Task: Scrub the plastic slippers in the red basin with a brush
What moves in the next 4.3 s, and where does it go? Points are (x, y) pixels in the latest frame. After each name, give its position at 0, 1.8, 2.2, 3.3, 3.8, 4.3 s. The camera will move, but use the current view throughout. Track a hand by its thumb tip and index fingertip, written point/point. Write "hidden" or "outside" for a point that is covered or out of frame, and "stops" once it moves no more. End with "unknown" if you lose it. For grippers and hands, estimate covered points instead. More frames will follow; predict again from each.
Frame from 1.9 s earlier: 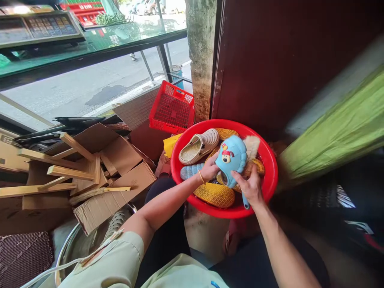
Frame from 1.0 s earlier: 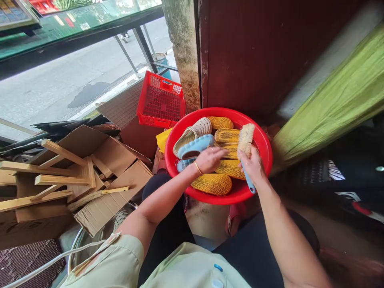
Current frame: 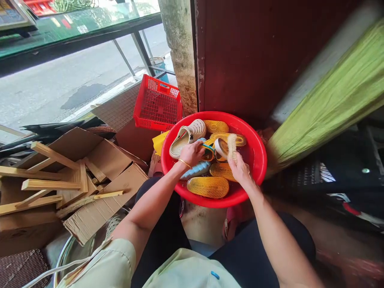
scrub brush with blue handle: (233, 154) (234, 145) (246, 144) (250, 151) (252, 147) (222, 163)
yellow and teal slipper: (210, 150) (211, 150) (210, 146) (190, 141) stops
yellow sandal with blue insole: (223, 155) (223, 155) (223, 155) (223, 155) (218, 154) (211, 152)
left hand: (203, 152)/(204, 145) (203, 153)/(203, 153) (200, 147)/(201, 143) (232, 167)/(230, 151) unknown
right hand: (230, 159)/(233, 152) (233, 161)/(229, 148) (242, 158)/(240, 145) (250, 156)/(250, 145) (249, 157)/(249, 146) (228, 170)/(218, 158)

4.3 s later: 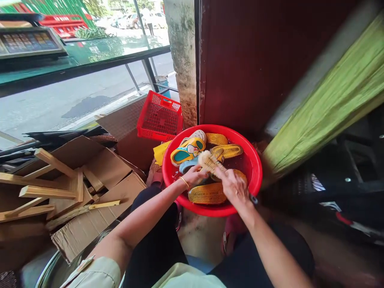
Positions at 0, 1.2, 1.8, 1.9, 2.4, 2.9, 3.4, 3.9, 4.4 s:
scrub brush with blue handle: (221, 171) (219, 175) (229, 191) (225, 191) (227, 191) (252, 178) (257, 175) (259, 173) (260, 173)
yellow sandal with blue insole: (211, 160) (213, 155) (218, 159) (217, 158) (217, 157) (203, 144) (215, 158) (216, 178) (216, 178)
yellow closed-toe slipper: (238, 177) (238, 177) (238, 177) (238, 177) (238, 177) (238, 177) (238, 177) (238, 177) (251, 162)
left hand: (208, 176)/(211, 166) (209, 158)/(211, 157) (215, 165)/(215, 160) (216, 165)/(215, 159) (216, 163)/(217, 159) (196, 159)/(195, 144) (207, 164)/(212, 160) (236, 177)/(241, 165) (241, 163)/(235, 160)
right hand: (226, 178)/(217, 166) (224, 186)/(217, 174) (219, 175)/(215, 174) (219, 173)/(214, 174) (218, 174)/(213, 172) (244, 174)/(243, 165) (250, 169)/(251, 160) (252, 167)/(251, 159) (254, 168)/(254, 159)

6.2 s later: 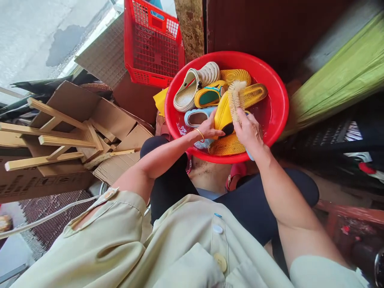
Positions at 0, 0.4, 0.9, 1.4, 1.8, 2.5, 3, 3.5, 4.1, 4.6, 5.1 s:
scrub brush with blue handle: (240, 114) (243, 108) (253, 115) (235, 137) (237, 130) (239, 132) (246, 135) (253, 123) (265, 117) (265, 123) (259, 124)
yellow closed-toe slipper: (224, 113) (227, 108) (219, 96) (225, 88) (228, 88) (236, 91) (236, 57) (253, 45) (200, 72) (198, 89) (198, 89)
left hand: (225, 133)/(222, 111) (221, 127)/(221, 107) (219, 113)/(218, 106) (222, 96)/(224, 96) (227, 99)/(228, 94) (235, 102)/(234, 95) (232, 99)/(225, 74) (235, 105)/(223, 61) (204, 94)/(194, 71) (230, 126)/(225, 119) unknown
right hand: (235, 122)/(236, 108) (240, 120)/(240, 108) (245, 118)/(247, 106) (224, 125)/(220, 121) (226, 112)/(222, 115) (233, 110)/(229, 113) (236, 130)/(233, 121) (245, 115)/(245, 103) (255, 110)/(256, 100) (257, 114)/(257, 106) (251, 119)/(251, 107)

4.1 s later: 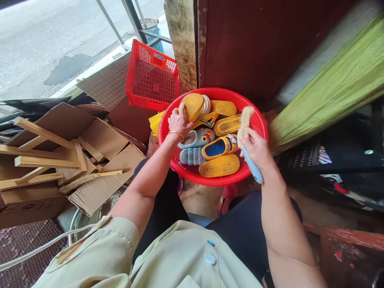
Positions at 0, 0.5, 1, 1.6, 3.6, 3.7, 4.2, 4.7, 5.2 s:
scrub brush with blue handle: (247, 144) (248, 148) (243, 150) (232, 159) (261, 146) (260, 146) (261, 142) (242, 147) (240, 139)
yellow sandal with blue insole: (220, 146) (220, 146) (221, 139) (223, 130) hidden (197, 109) (187, 120) stops
yellow closed-toe slipper: (191, 109) (188, 123) (188, 123) (188, 123) (188, 123) (188, 123) (188, 123) hidden hidden
yellow sandal with blue insole: (229, 125) (229, 125) (229, 125) (229, 125) (229, 125) (229, 125) (240, 133) (222, 133) (211, 138)
left hand: (195, 121)/(186, 103) (219, 149)/(214, 142) unknown
right hand: (238, 138)/(239, 129) (240, 141)/(240, 133) (235, 146)/(235, 135) (224, 140)/(220, 141) (257, 138)/(261, 129) (255, 138)/(259, 129) (255, 133)/(257, 126) (231, 146)/(229, 136) (232, 141)/(237, 127)

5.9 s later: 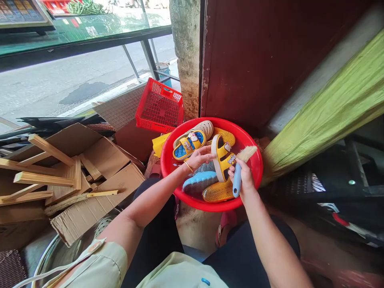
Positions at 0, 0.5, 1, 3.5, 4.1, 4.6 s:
scrub brush with blue handle: (241, 168) (233, 167) (239, 161) (253, 169) (253, 167) (228, 169)
yellow sandal with blue insole: (223, 158) (214, 155) (208, 149) (206, 169) (201, 173) (201, 173)
yellow closed-toe slipper: (218, 191) (218, 191) (218, 191) (218, 191) (215, 175) (211, 157)
left hand: (216, 157)/(218, 150) (208, 140)/(219, 144) (199, 135)/(214, 141) (205, 163)/(205, 156) unknown
right hand: (236, 156)/(235, 163) (230, 157)/(226, 164) (232, 158)/(235, 153) (246, 167)/(254, 156) (246, 166)/(252, 155) (223, 168)/(225, 155)

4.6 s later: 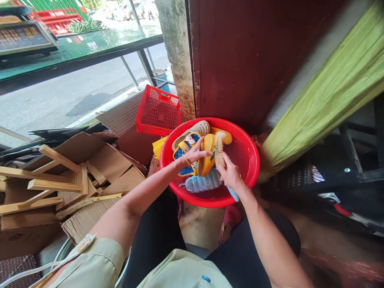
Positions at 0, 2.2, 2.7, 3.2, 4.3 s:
scrub brush with blue handle: (224, 166) (214, 180) (219, 177) (230, 167) (246, 158)
yellow closed-toe slipper: (206, 154) (199, 148) hidden hidden hidden
left hand: (212, 156)/(208, 136) (197, 135)/(200, 135) unknown
right hand: (219, 165)/(221, 152) (204, 168)/(199, 165) (206, 162)/(201, 163) (225, 167)/(223, 158) (243, 155)/(243, 146)

